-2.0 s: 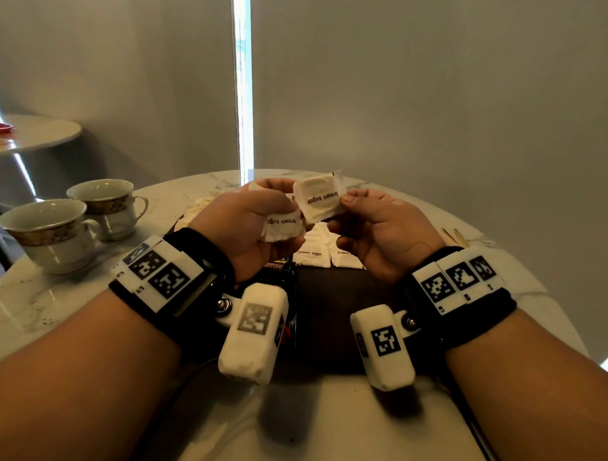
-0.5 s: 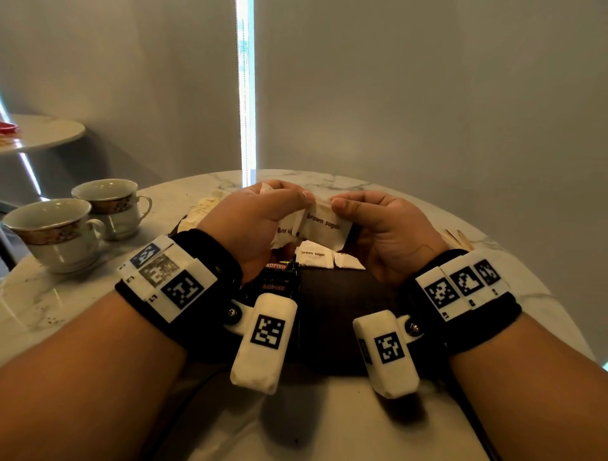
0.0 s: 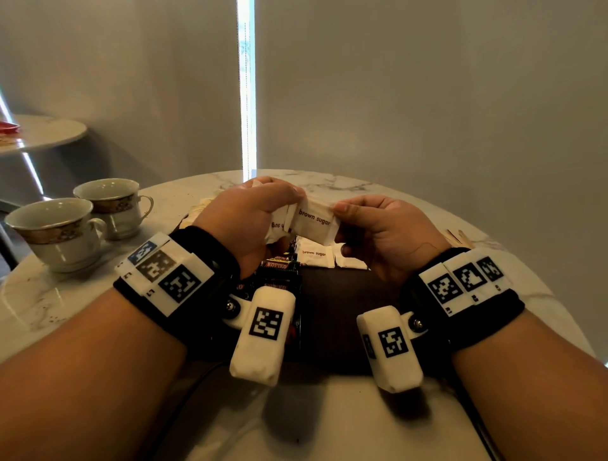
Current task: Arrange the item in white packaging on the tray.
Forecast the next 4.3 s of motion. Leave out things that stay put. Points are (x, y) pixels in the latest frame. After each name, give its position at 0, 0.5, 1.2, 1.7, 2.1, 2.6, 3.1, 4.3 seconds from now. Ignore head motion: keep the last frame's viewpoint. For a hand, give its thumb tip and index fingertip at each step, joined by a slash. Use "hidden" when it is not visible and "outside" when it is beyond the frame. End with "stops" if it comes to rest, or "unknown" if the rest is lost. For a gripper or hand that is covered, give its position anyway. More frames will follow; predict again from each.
white brown sugar packet: (314, 221) (323, 221) (317, 254) (315, 256) (316, 265) stops
white brown sugar packet: hidden hidden hidden hidden hidden (311, 201) (319, 199) (323, 225)
bunch of white sugar packets: (278, 221) (283, 223) (268, 209) (270, 209) (274, 209) (279, 221) (286, 224) (287, 227)
left hand: (300, 190)/(299, 193) (303, 192)/(300, 195) (286, 176)/(287, 179) (284, 184)/(290, 183) (275, 196)/(297, 183) (301, 195)/(308, 184) (311, 198)/(315, 191) (322, 198)/(313, 197)
right hand: (333, 208)/(332, 212) (335, 210)/(334, 211) (336, 256)/(330, 245) (335, 254)/(327, 246) (338, 243)/(332, 239) (339, 202)/(328, 209) (334, 206)/(333, 208) (333, 207)/(328, 207)

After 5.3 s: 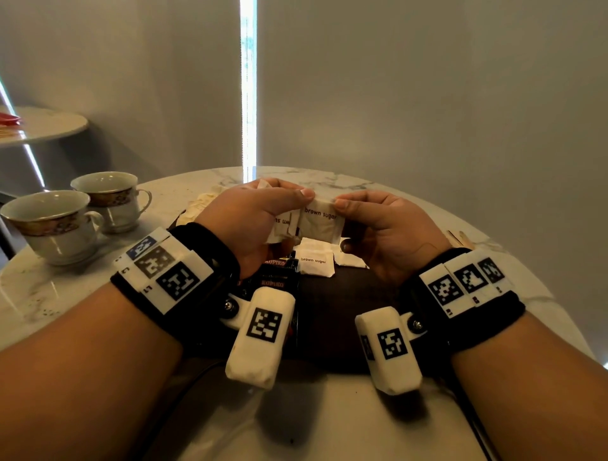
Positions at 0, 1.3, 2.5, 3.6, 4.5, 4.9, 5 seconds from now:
white brown sugar packet: (321, 221) (355, 261) (351, 268) stops
white brown sugar packet: hidden hidden (326, 197) (325, 213) (314, 221) (328, 227) (327, 239)
bunch of white sugar packets: (282, 222) (275, 211) (291, 223) (286, 227) (276, 221) (271, 212) (270, 212)
left hand: (313, 193)/(304, 196) (281, 193)/(299, 185) (316, 200)/(313, 192) (313, 208)/(310, 200) (308, 187)/(298, 195) (294, 179)/(297, 187) (293, 179)/(294, 187)
right hand: (335, 206)/(334, 206) (365, 245)/(359, 237) (333, 207)/(333, 209) (331, 204)/(326, 203) (334, 205)/(331, 208) (337, 220)/(334, 220) (336, 231)/(328, 231)

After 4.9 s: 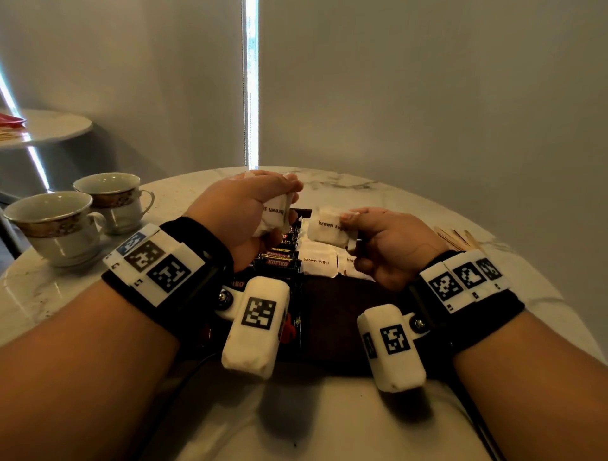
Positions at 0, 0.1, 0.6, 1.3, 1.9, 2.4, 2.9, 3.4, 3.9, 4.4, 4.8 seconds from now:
white brown sugar packet: (332, 227) (330, 239) (322, 263) (320, 271) stops
white brown sugar packet: hidden hidden hidden hidden (308, 191) (319, 198) (336, 219) (328, 219) (327, 233) (315, 216) (328, 220)
bunch of white sugar packets: (274, 212) (273, 212) (273, 210) (272, 208) (278, 223) (283, 222) (285, 223) (289, 226) (288, 228) (276, 218) (283, 220)
left hand: (297, 178)/(300, 187) (296, 178)/(298, 186) (293, 174)/(297, 183) (278, 190)/(295, 182) (306, 186)/(304, 185) (309, 181)/(304, 192) (315, 184)/(310, 195) (316, 206)/(314, 197) (322, 201)/(313, 201) (303, 185)/(297, 189) (308, 189)/(302, 194)
right hand: (340, 220)/(337, 220) (340, 231)/(331, 231) (339, 259)/(325, 252) (340, 252)/(330, 244) (339, 195)/(336, 201) (336, 205)/(335, 205) (341, 200)/(341, 197) (335, 205)/(332, 203) (328, 207)/(328, 213) (340, 199)/(340, 208) (338, 204)/(340, 208)

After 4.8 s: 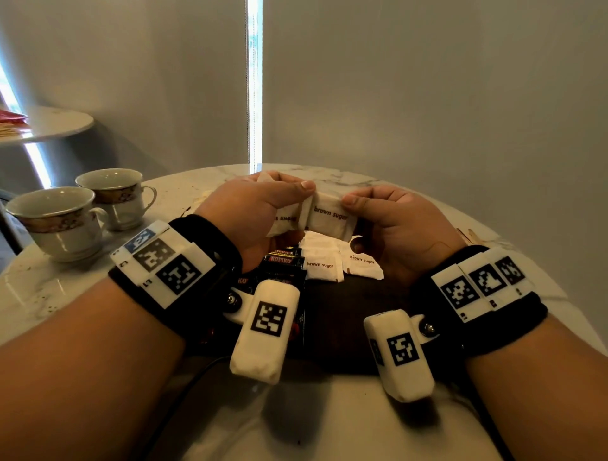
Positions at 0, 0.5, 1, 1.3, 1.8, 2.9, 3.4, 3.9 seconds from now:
white brown sugar packet: (333, 216) (376, 249) (368, 266) (368, 268) (365, 272) stops
white brown sugar packet: hidden hidden hidden hidden hidden hidden (296, 210) (317, 211)
left hand: (312, 185)/(305, 191) (304, 179)/(299, 184) (305, 180)/(302, 184) (304, 179)/(301, 183) (301, 183)/(308, 186) (292, 188)/(305, 186) (295, 200)/(318, 180) (322, 199)/(319, 186)
right hand: (342, 201)/(343, 205) (381, 244)/(369, 228) (371, 256)/(362, 243) (374, 253)/(363, 244) (372, 234)/(366, 237) (359, 226)/(359, 241) (364, 194)/(357, 203) (331, 220)/(335, 217)

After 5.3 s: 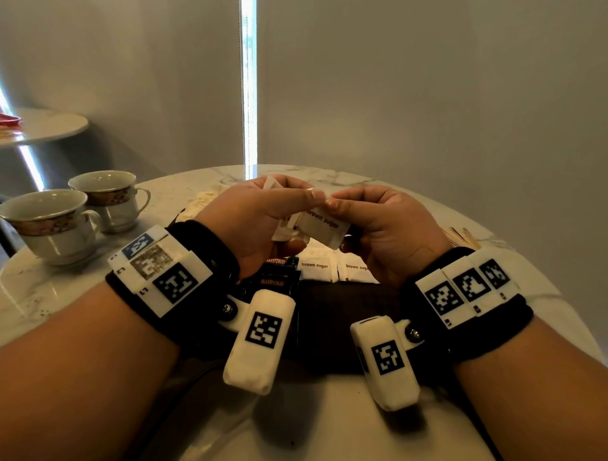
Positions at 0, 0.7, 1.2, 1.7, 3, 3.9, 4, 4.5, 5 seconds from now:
white brown sugar packet: (321, 225) (316, 217) (330, 217) (326, 268) (319, 279) stops
white brown sugar packet: hidden hidden hidden hidden hidden (289, 203) (297, 201) (311, 188) (337, 192)
bunch of white sugar packets: (284, 224) (277, 217) (276, 209) (272, 204) (274, 204) (271, 213) (275, 215) (286, 216) (272, 210)
left hand: (324, 195)/(316, 196) (305, 184)/(300, 189) (301, 172)/(300, 182) (291, 164)/(296, 179) (290, 163)/(297, 180) (280, 201)/(310, 178) (290, 201)/(313, 175) (308, 191)/(305, 181) (300, 180)/(297, 181)
right hand: (327, 205)/(330, 206) (333, 205)/(336, 205) (340, 206)/(343, 202) (337, 258)/(326, 245) (331, 226)/(325, 240) (342, 198)/(330, 208) (340, 194)/(333, 199) (327, 210)/(332, 207) (354, 188)/(351, 190)

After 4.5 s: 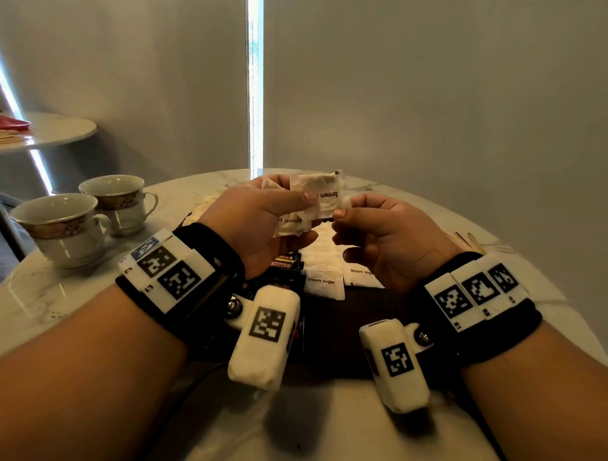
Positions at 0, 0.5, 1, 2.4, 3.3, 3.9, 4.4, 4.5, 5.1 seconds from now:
white brown sugar packet: (317, 194) (343, 198) (334, 207) (324, 221) (333, 228) (371, 246) (368, 274) stops
bunch of white sugar packets: (292, 221) (279, 216) (291, 221) (281, 220) (286, 224) (274, 214) stops
left hand: (314, 197)/(311, 186) (306, 186)/(303, 187) (314, 202)/(312, 192) (309, 197)/(307, 204) (319, 203)/(313, 206) (298, 180)/(306, 192) (292, 180)/(302, 191) (294, 180)/(303, 192) (287, 186)/(301, 189)
right hand: (333, 215)/(337, 213) (359, 194)/(357, 195) (338, 200)/(337, 196) (342, 203)/(344, 204) (336, 210)/(339, 212) (383, 244)/(370, 227) (383, 264)/(363, 251) (383, 266)/(363, 252) (374, 257)/(362, 255)

